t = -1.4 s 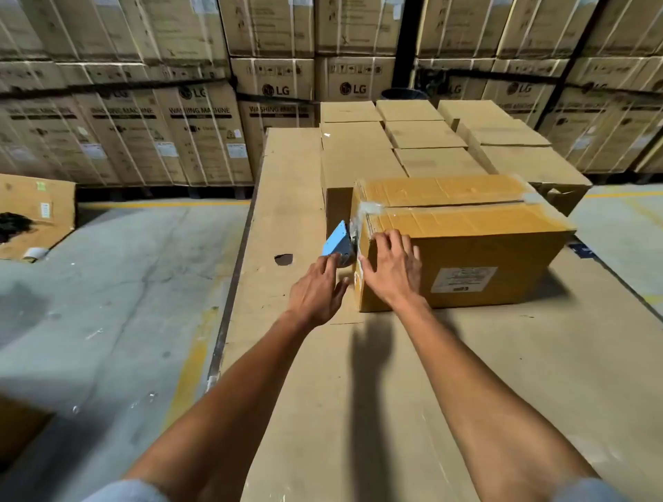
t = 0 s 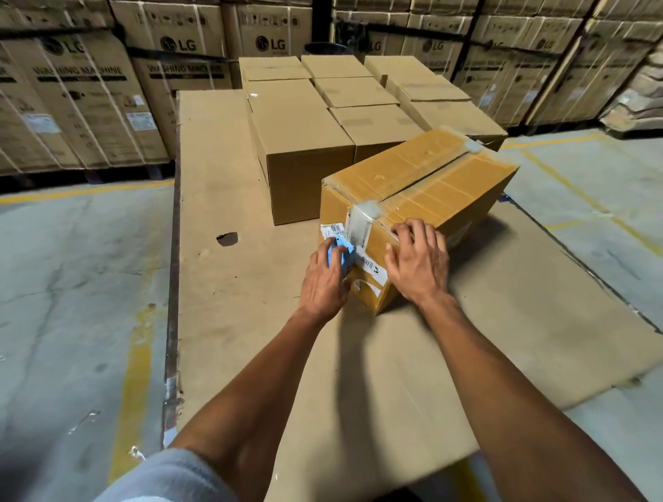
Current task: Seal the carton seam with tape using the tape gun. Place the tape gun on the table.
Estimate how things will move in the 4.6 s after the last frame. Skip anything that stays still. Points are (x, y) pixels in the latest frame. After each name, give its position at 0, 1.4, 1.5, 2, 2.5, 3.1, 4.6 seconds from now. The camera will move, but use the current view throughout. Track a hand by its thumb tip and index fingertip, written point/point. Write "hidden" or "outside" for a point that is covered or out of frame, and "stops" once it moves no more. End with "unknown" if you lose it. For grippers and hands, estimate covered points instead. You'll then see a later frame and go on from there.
blue tape gun with tape roll: (338, 259) (320, 243) (319, 243) (320, 245) (324, 256) (304, 273) (256, 293)
left hand: (351, 285)/(341, 252) (329, 272)/(348, 238) (328, 274)/(347, 238) (339, 273)/(348, 237) (338, 285)/(348, 248) (311, 259)/(318, 245) (266, 306)/(258, 279)
right hand: (391, 246)/(400, 231) (355, 243)/(361, 195) (354, 242)/(360, 194) (354, 242)/(360, 196) (355, 247)/(361, 195) (342, 264)/(331, 215) (272, 310)/(272, 285)

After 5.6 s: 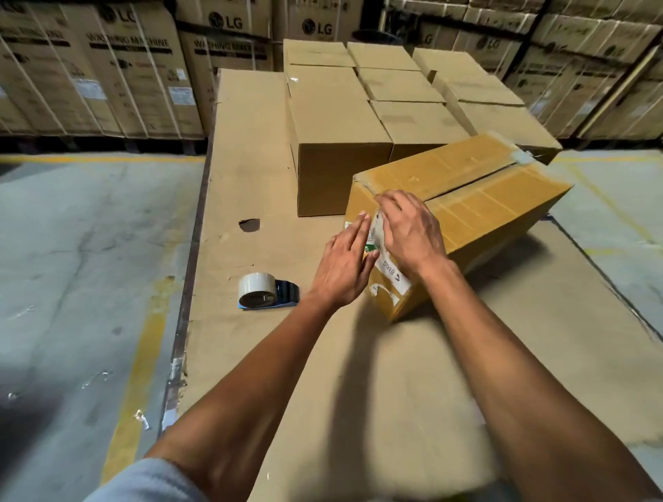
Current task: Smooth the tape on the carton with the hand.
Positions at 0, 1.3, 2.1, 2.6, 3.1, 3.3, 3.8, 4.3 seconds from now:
orange-brown cardboard carton: (454, 217) (446, 218) (444, 229) stops
left hand: (376, 249)/(365, 216) (375, 229)/(371, 200) (381, 243)/(386, 215) (380, 235)/(387, 215) (377, 234)/(387, 214) (381, 234)/(387, 215) (384, 243)/(385, 216) (387, 246)/(385, 217)
right hand: (388, 218)/(382, 195) (384, 226)/(396, 199) (392, 252)/(405, 219) (393, 250)/(405, 216) (392, 256)/(405, 216) (390, 244)/(407, 214) (391, 252)/(405, 215) (392, 252)/(405, 217)

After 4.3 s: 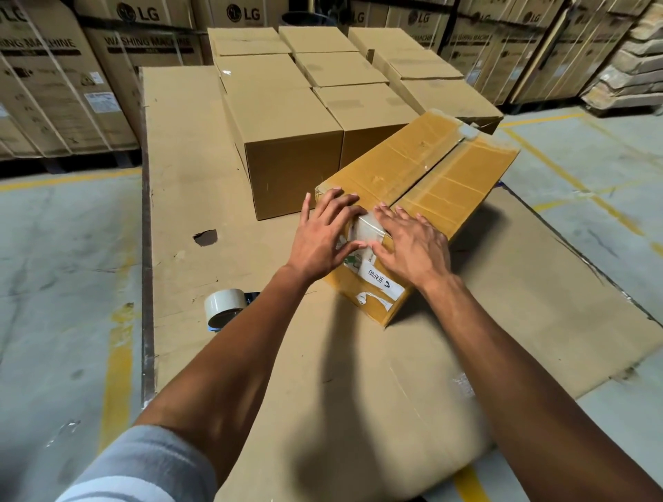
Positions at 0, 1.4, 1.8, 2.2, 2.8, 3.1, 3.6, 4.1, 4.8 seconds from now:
left hand: (365, 240)/(358, 209) (356, 218)/(361, 199) (352, 230)/(360, 197) (354, 221)/(359, 198) (356, 233)/(357, 202) (362, 223)/(360, 204) (367, 240)/(360, 205) (379, 215)/(370, 179) (380, 206)/(371, 182)
right hand: (372, 246)/(379, 207) (369, 229)/(386, 205) (367, 240)/(387, 207) (370, 231)/(386, 208) (369, 246)/(385, 208) (375, 224)/(386, 208) (369, 238)/(387, 204) (383, 218)/(425, 194) (382, 211)/(415, 195)

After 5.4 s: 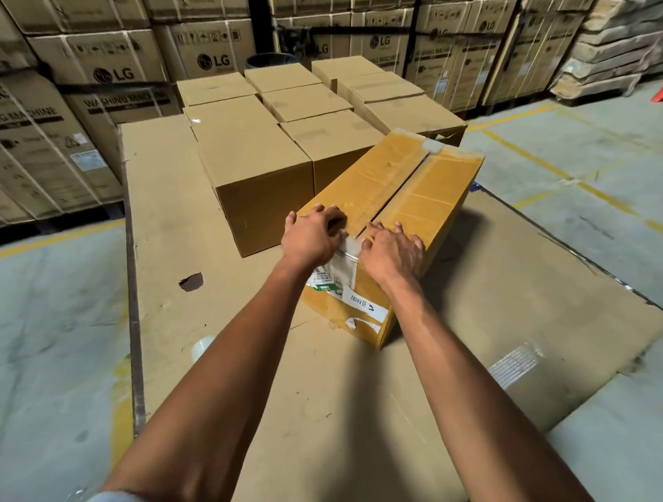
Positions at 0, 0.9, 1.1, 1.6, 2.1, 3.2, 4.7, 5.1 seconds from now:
orange-brown cardboard carton: (392, 232) (389, 234) (389, 234) (388, 235) (392, 235) (389, 229) (374, 203) (374, 203)
blue tape gun with tape roll: (206, 348) (206, 348) (206, 348) (206, 348) (206, 348) (206, 348) (206, 348) (234, 349)
left hand: (344, 229)/(343, 211) (353, 244)/(344, 213) (355, 231)/(342, 212) (363, 289)/(335, 256) (366, 298)/(338, 264) (355, 272)/(331, 240) (235, 345)/(212, 318) (232, 359)/(208, 334)
right hand: (366, 240)/(374, 222) (359, 245)/(375, 217) (359, 241)/(366, 217) (363, 255)/(342, 234) (358, 258)/(348, 234) (393, 256)/(388, 214) (298, 318)/(286, 309) (266, 341)/(271, 338)

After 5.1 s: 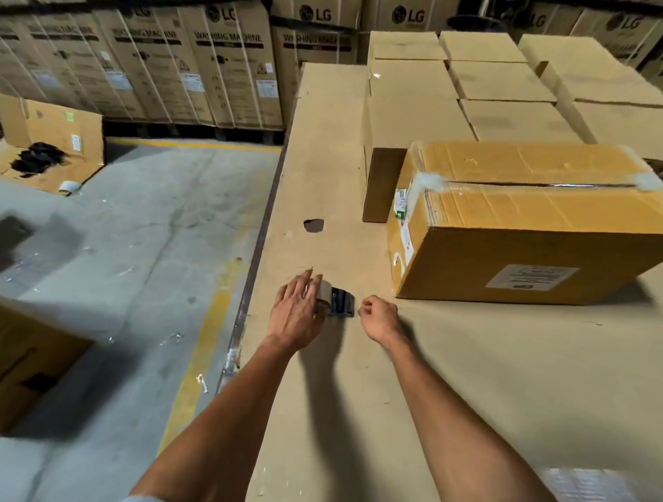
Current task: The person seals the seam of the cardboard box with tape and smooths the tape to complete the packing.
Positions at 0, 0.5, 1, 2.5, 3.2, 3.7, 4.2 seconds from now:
blue tape gun with tape roll: (329, 300) (329, 297) (330, 298) (335, 298) (329, 261) (328, 257) (323, 272)
left hand: (325, 308)/(314, 276) (329, 302)/(318, 274) (328, 292)/(319, 276) (340, 297)/(329, 268) (320, 271)/(324, 235) (322, 267)/(326, 229) (402, 240)/(393, 202)
right hand: (358, 307)/(363, 306) (344, 299)/(349, 305) (350, 304)/(352, 306) (364, 307)/(361, 303) (356, 273)/(355, 270) (367, 259)/(363, 253) (449, 228)/(438, 220)

